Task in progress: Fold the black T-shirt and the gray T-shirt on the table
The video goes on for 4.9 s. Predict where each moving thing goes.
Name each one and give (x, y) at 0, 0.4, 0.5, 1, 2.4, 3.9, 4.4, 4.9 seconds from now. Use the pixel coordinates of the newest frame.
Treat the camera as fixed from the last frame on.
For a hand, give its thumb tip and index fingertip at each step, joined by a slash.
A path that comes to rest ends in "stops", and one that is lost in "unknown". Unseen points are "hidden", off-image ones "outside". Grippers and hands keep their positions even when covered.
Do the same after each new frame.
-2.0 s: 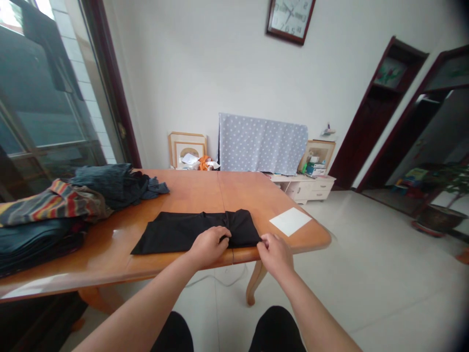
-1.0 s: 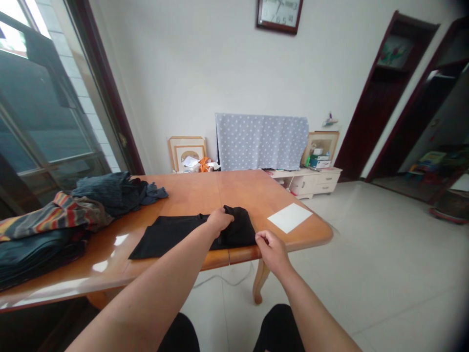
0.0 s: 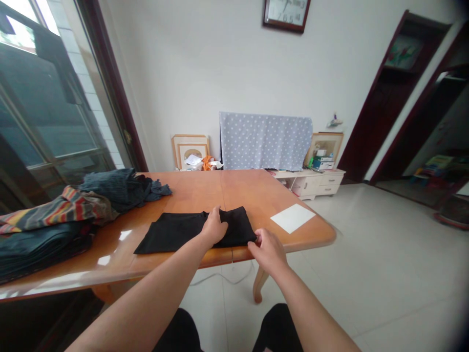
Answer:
black T-shirt: (195, 230) (195, 230) (195, 230) (194, 231) (193, 231) (197, 233) (197, 233) (204, 236)
left hand: (225, 223)/(220, 206) (220, 219)/(223, 206) (218, 221)/(221, 210) (224, 223)/(227, 216) (217, 243)/(233, 235) (233, 240)/(227, 221) (203, 223)/(199, 212) (154, 229)/(144, 237)
right hand: (253, 242)/(256, 238) (255, 237)/(256, 240) (256, 239)/(257, 241) (254, 241)/(257, 243) (257, 244)/(259, 248) (236, 224)/(239, 215) (237, 224)/(239, 215) (242, 219)/(246, 212)

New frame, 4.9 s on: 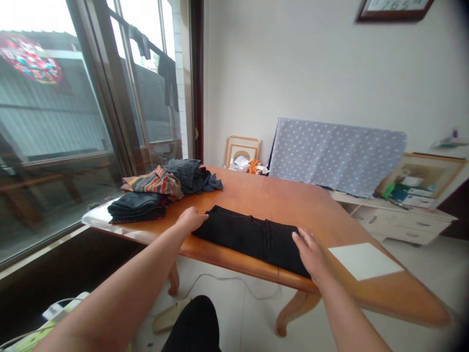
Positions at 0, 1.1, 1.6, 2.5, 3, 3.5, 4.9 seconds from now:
black T-shirt: (248, 238) (271, 240) (272, 240) (271, 239) (265, 238) stops
left hand: (208, 216)/(199, 220) (250, 230)/(247, 223) (262, 235)/(254, 231) (259, 235)/(261, 231) (257, 238)/(259, 234) (259, 240)/(259, 234) (260, 239)/(261, 231)
right hand: (295, 236)/(298, 228) (295, 236)/(297, 229) (296, 236)/(297, 229) (309, 236)/(306, 231) (285, 230)/(285, 234) (272, 237)/(273, 235) (270, 240)/(272, 230)

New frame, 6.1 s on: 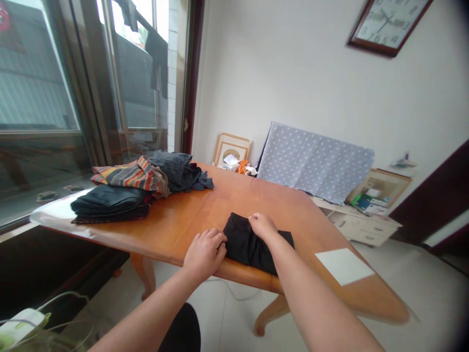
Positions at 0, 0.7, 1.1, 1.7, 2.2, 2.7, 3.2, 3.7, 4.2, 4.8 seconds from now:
left hand: (222, 246)/(228, 245) (223, 247)/(227, 246) (224, 249)/(227, 247) (226, 257)/(229, 249) (223, 255)/(228, 247) (232, 256)/(236, 252) (232, 258)/(237, 254) (233, 260)/(237, 253) stops

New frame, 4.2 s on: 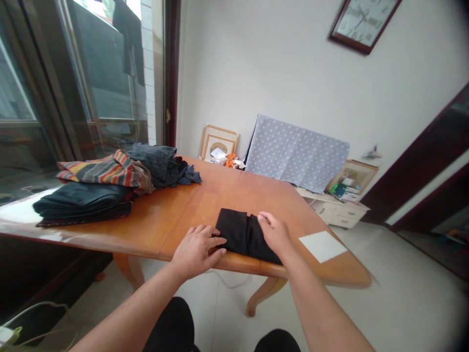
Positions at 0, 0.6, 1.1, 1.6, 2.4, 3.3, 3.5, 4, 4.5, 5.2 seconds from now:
black T-shirt: (249, 235) (248, 236) (234, 231) (223, 230) (226, 230) (241, 259) (240, 278) (247, 335) outside outside
left hand: (224, 250)/(228, 243) (224, 252)/(228, 244) (222, 254)/(225, 246) (210, 245)/(214, 246) (206, 237)/(209, 236) (239, 269)/(243, 223) (247, 273)/(249, 249) (249, 313)/(244, 283) (273, 339)/(257, 308) (273, 340)/(262, 308)
right hand: (261, 219)/(257, 216) (282, 253)/(288, 263) (248, 225)/(253, 222) (233, 229)/(231, 232) (222, 248)/(224, 234) (249, 249)/(242, 246) (271, 251)/(257, 242) (286, 323)/(272, 300) (298, 347)/(293, 316) (281, 347)/(283, 333)

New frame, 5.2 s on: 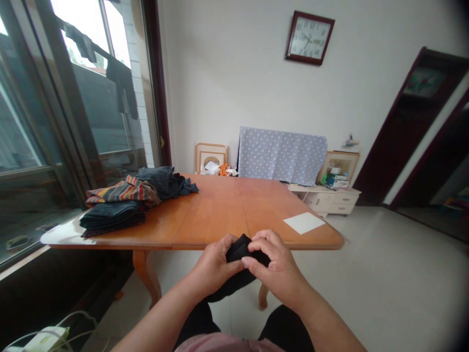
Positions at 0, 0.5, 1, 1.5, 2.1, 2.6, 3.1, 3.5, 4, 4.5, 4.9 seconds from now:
black T-shirt: (237, 267) (236, 273) (253, 264) (269, 253) (264, 254) (248, 260) (249, 210) (247, 225) stops
left hand: (248, 263)/(242, 251) (250, 262)/(251, 250) (248, 268)/(238, 250) (242, 269)/(236, 254) (233, 246)/(243, 244) (232, 247)/(233, 244) (237, 213)/(241, 208) (226, 218)/(229, 217) (232, 211)/(231, 216) (226, 206)/(227, 211) (243, 218)/(238, 211)
right hand: (249, 261)/(250, 254) (252, 258)/(253, 248) (264, 250)/(261, 241) (287, 237)/(284, 226) (282, 228)/(281, 225) (274, 244)/(269, 239) (270, 217)/(265, 209) (279, 229)/(276, 222) (255, 215)/(252, 210) (252, 220)/(252, 214) (263, 213)/(261, 212)

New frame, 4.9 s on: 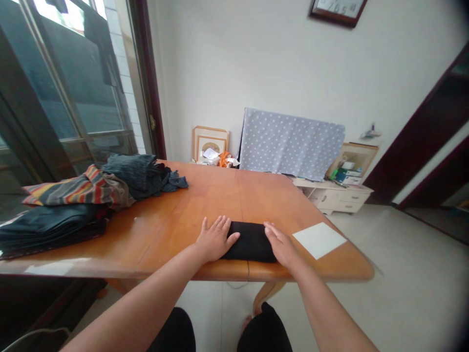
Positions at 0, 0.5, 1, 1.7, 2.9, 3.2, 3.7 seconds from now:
left hand: (238, 236)/(233, 222) (257, 259)/(257, 232) (252, 254)/(262, 244) (252, 246)/(250, 227) (252, 253)/(252, 227) (237, 241)/(235, 223) (230, 249)/(239, 236)
right hand: (267, 230)/(264, 223) (289, 241)/(284, 241) (276, 259)/(275, 257) (278, 223)/(269, 222) (240, 236)/(247, 223) (250, 235)/(256, 222) (262, 249)/(263, 231)

